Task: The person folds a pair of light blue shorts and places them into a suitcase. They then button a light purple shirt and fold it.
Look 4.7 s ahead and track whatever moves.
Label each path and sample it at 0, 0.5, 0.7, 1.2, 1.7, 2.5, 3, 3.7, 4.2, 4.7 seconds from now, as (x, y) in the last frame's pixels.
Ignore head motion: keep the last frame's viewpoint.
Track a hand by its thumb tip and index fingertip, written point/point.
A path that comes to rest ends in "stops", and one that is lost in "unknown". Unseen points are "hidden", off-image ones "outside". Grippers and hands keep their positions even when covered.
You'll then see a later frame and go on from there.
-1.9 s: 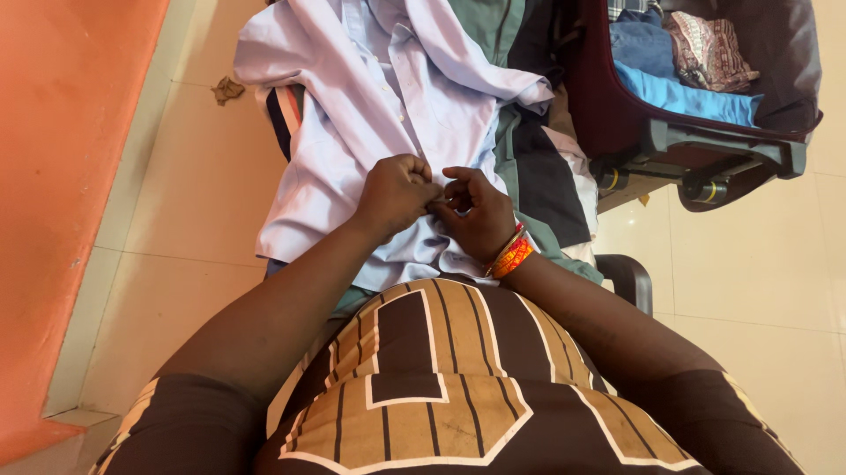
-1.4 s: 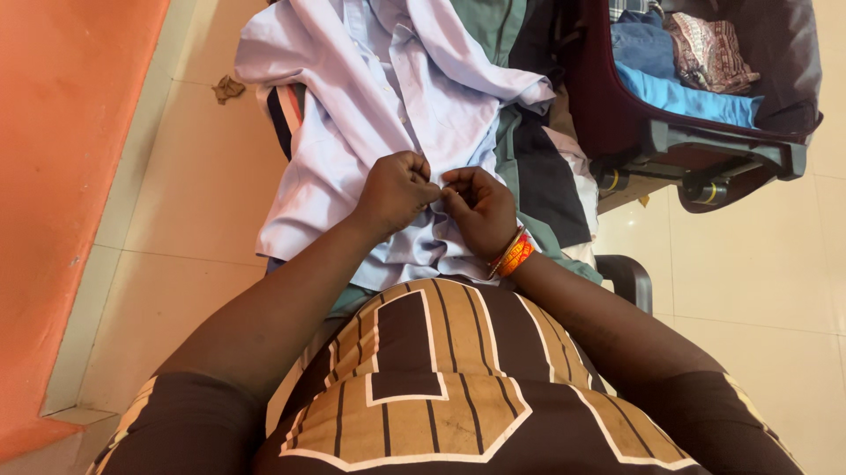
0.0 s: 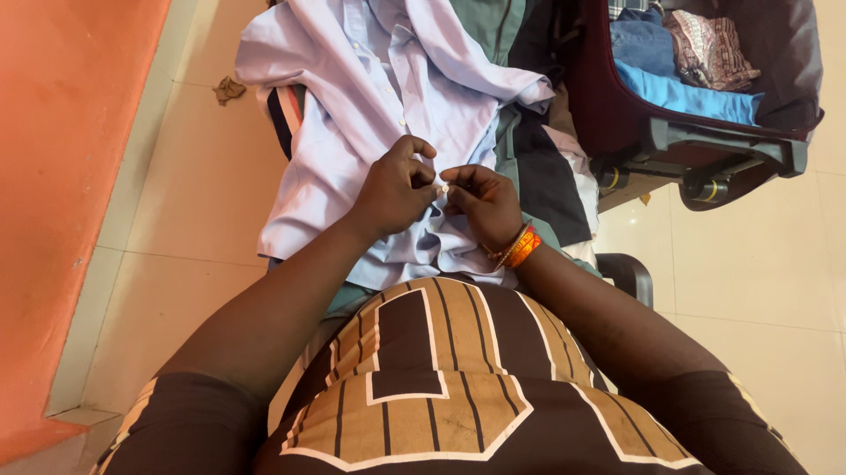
left hand: (440, 190)/(430, 158) (398, 196)/(405, 182) (390, 205)/(394, 203) (414, 218)/(417, 218) (421, 186)/(412, 182) (422, 172)/(416, 171) (422, 174)/(421, 169) (425, 172)/(421, 167) (418, 177)/(418, 163) (423, 180)/(412, 155)
right hand: (450, 189)/(443, 179) (452, 204)/(447, 196) (441, 204)/(441, 209) (447, 256)/(470, 258) (431, 188)/(442, 191) (438, 180)/(433, 175) stops

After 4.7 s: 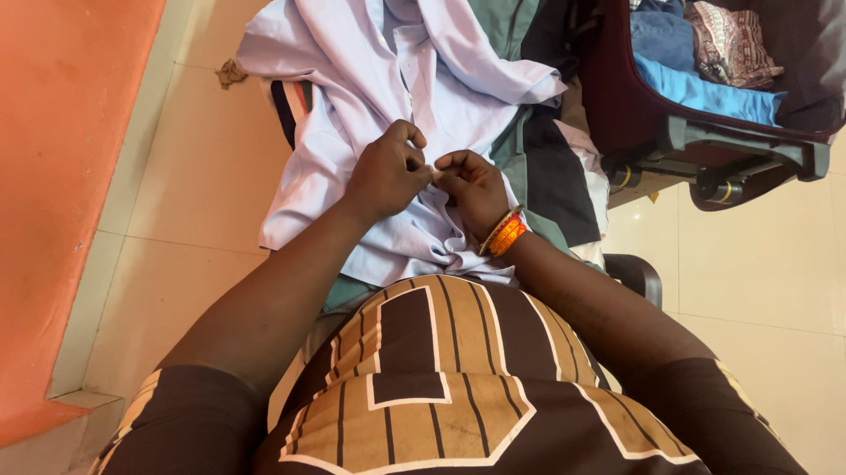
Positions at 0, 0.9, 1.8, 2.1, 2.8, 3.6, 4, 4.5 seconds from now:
left hand: (429, 175)/(418, 148) (405, 167)/(406, 159) (425, 165)/(422, 150) (420, 183)/(408, 168) (425, 154)/(417, 151) (424, 156)/(418, 150) (414, 158)/(419, 150) (420, 169)/(414, 145)
right hand: (441, 177)/(439, 168) (421, 165)/(429, 153) (438, 182)/(439, 163) (427, 176)/(434, 157) (445, 170)/(439, 152) (437, 178)/(431, 155) (444, 165)/(430, 159) (431, 180)/(433, 169)

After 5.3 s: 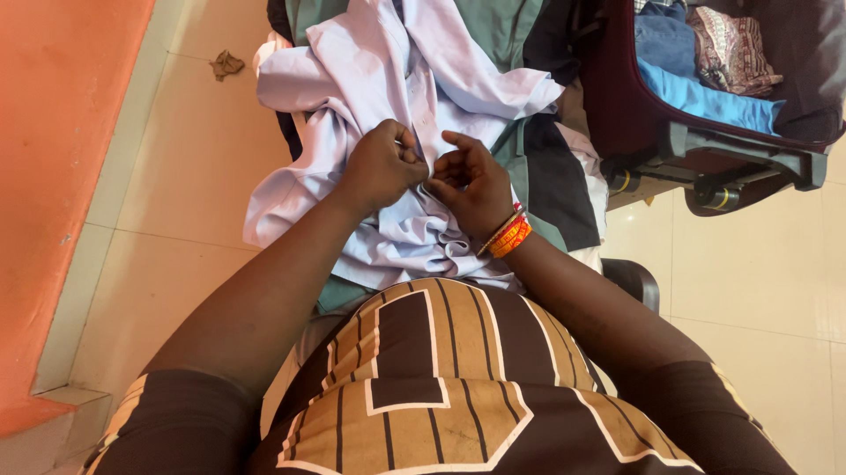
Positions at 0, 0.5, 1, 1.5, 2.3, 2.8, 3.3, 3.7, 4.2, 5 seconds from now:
right hand: (431, 186)/(445, 138) (428, 185)/(450, 137) (427, 188)/(451, 135) (425, 185)/(449, 136) (430, 176)/(438, 175) (434, 178)/(432, 170) (436, 178)/(431, 169) (436, 175)/(433, 170) stops

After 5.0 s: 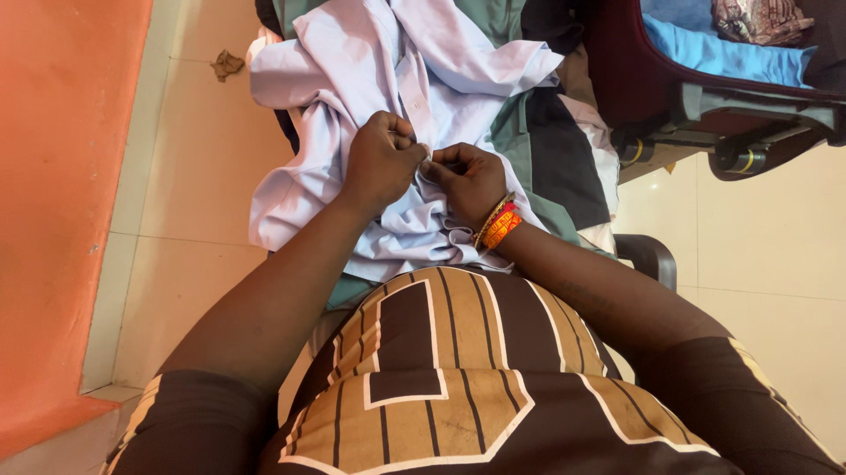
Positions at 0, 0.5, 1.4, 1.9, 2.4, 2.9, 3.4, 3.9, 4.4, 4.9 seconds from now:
light purple button-up shirt: (399, 107) (398, 107) (398, 107) (400, 103) (397, 116) (396, 137) (412, 132) (397, 127) (393, 114) (394, 122)
left hand: (425, 150)/(407, 134) (427, 147)/(407, 137) (420, 147)/(408, 134) (425, 163)/(417, 140) (409, 182)/(399, 164) (407, 198)/(397, 184) (405, 179)/(399, 180) (404, 195)/(404, 191) (418, 161)/(415, 155) (422, 164)/(417, 154)
right hand: (426, 166)/(429, 163) (426, 166)/(430, 161) (435, 153)/(430, 161) (440, 154)/(432, 152) (448, 199)/(445, 162) (449, 207)/(489, 223) (421, 186)/(435, 184) (440, 173)/(443, 178) (449, 160)/(445, 155) (432, 175)/(443, 165)

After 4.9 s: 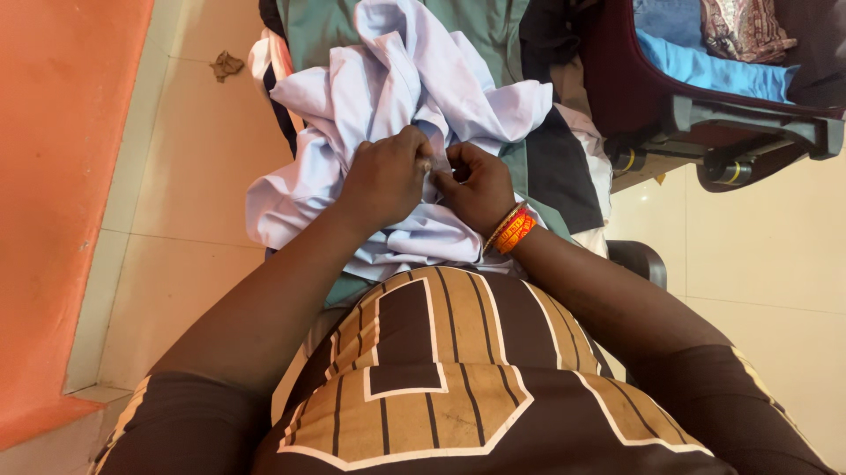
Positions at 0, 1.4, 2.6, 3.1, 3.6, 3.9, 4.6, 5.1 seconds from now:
right hand: (434, 175)/(446, 166) (443, 162)/(450, 157) (447, 160)/(448, 154) (450, 159)/(442, 162) (445, 161)/(455, 157) (447, 155)/(449, 153) (455, 157)/(444, 157) (443, 165)/(438, 154)

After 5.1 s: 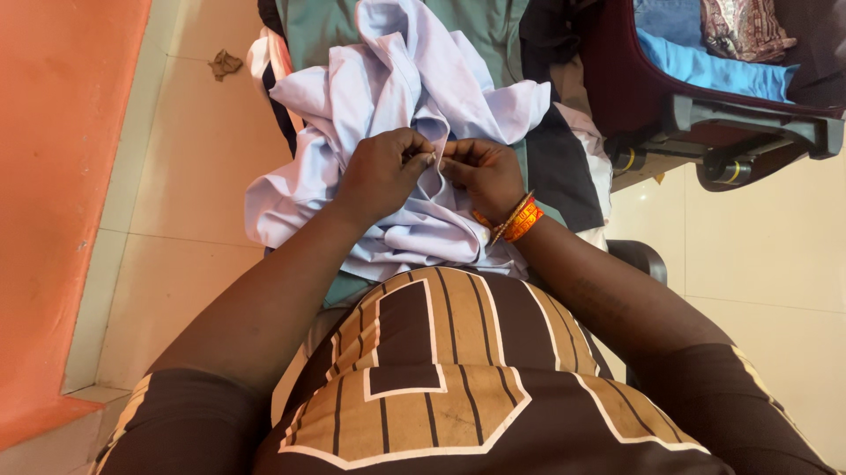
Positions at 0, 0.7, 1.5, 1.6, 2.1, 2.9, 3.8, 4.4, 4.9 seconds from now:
left hand: (430, 158)/(427, 153) (424, 161)/(424, 159) (429, 162)/(426, 161) (430, 158)/(427, 158) (432, 158)/(428, 154) (434, 158)/(427, 153) (421, 161)/(436, 120) (429, 161)/(433, 146) (435, 174)/(443, 158)
right hand: (443, 163)/(438, 153) (436, 167)/(440, 151) (440, 166)/(441, 151) (438, 167)/(439, 159) (446, 166)/(438, 150) (454, 151)/(446, 154) (445, 170)/(434, 165) (448, 152)/(440, 152) (454, 154)/(446, 170)

